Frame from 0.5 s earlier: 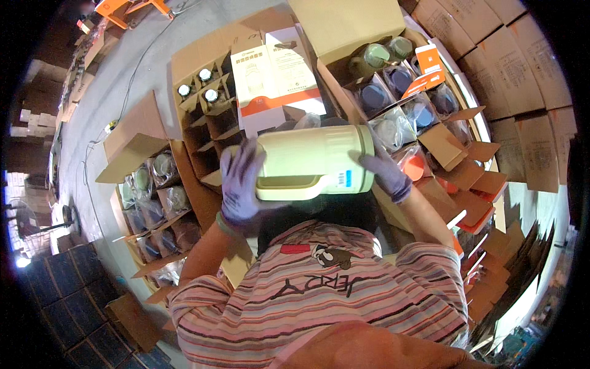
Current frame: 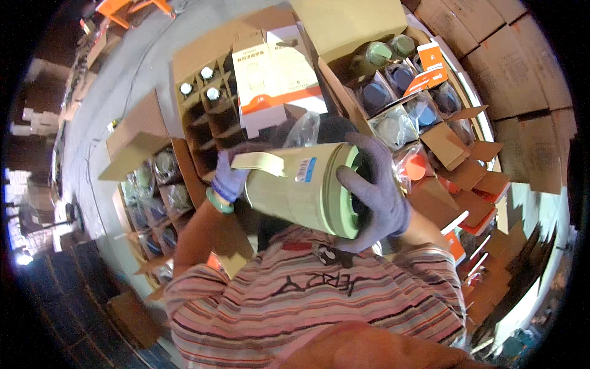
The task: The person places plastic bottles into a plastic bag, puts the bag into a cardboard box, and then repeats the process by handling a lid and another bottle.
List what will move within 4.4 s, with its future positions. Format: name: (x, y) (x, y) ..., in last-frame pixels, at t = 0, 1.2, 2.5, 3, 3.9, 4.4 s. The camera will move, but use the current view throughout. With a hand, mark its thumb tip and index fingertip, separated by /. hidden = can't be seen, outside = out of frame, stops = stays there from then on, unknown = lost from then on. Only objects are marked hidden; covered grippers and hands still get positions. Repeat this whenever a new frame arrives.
pale green thermos jug body with handle: (290, 186) (339, 209) (339, 209) (339, 209) (301, 214) (324, 209)
green threaded thermos base cap: (344, 191) (330, 129) (329, 146) (321, 143) stops
silver glass vacuum liner: (213, 95) (213, 95) (221, 101) (222, 97) (431, 184) hidden
left hand: (251, 154)/(257, 148) (294, 177)/(297, 162) (224, 102)/(211, 94) (169, 121)/(184, 112) (259, 245)/(259, 201) (274, 231)/(262, 188)
right hand: (342, 235)/(339, 169) (324, 149)/(324, 77) (320, 126)/(315, 94) (316, 125)/(313, 91) (467, 190)/(458, 178) (376, 221)/(383, 178)

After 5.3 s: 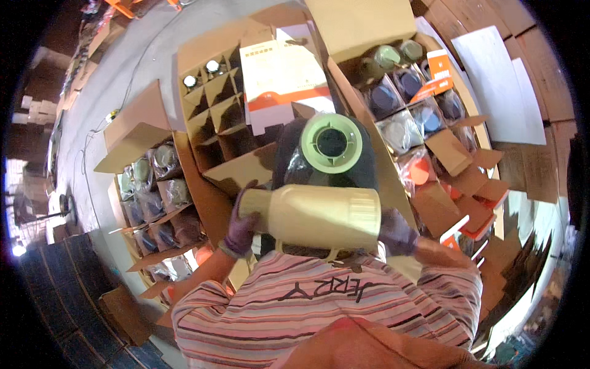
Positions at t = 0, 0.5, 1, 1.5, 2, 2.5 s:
pale green thermos jug body with handle: (314, 216) (275, 197) (279, 187) (281, 185) (283, 179) (286, 148)
green threaded thermos base cap: (331, 143) (325, 141) (361, 119) (329, 164) (353, 161) (371, 144)
silver glass vacuum liner: hidden (301, 192) (313, 171) hidden hidden hidden
left hand: (258, 215)/(252, 186) (226, 206)/(243, 195) (223, 203)/(244, 194) (224, 194)/(243, 188) (205, 203)/(213, 187) (173, 140)/(195, 118)
right hand: (364, 232)/(361, 215) (341, 166)/(309, 118) (368, 164)/(351, 77) (347, 200)/(311, 128) (344, 159)/(333, 131) (357, 146)/(355, 103)

